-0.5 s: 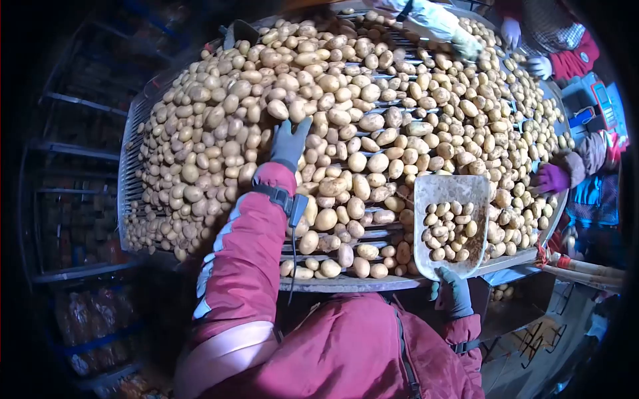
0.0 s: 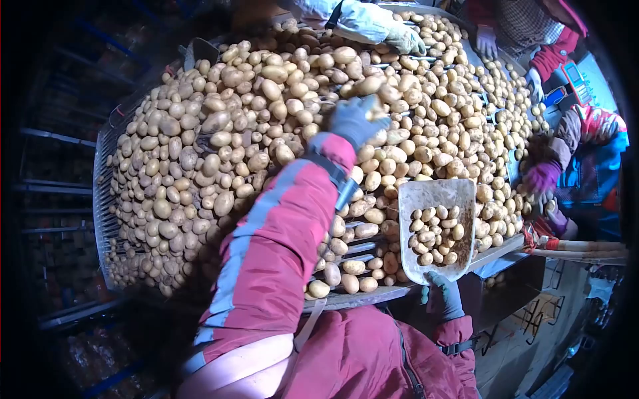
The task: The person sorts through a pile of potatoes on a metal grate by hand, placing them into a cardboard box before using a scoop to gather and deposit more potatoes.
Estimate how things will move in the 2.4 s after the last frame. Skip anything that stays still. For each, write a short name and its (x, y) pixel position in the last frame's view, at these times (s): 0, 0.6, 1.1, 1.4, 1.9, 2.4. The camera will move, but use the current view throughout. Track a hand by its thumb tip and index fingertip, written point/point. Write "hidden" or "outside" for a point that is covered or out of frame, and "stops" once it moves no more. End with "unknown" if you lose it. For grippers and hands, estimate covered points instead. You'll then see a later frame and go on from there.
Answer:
white plastic scoop with small potatoes: (436, 229) (456, 210) (444, 189) (442, 212) (451, 210) (451, 218)
left hand: (385, 128)/(369, 102) (330, 163)/(316, 142) (309, 216)/(289, 194) (347, 231)/(323, 203) (362, 206)/(350, 183) (405, 180)/(402, 149)
right hand: (432, 274)/(424, 274) (444, 259)/(434, 263) (442, 245)/(431, 246) (441, 261)/(430, 263) (442, 261)/(432, 263) (441, 266)/(432, 271)

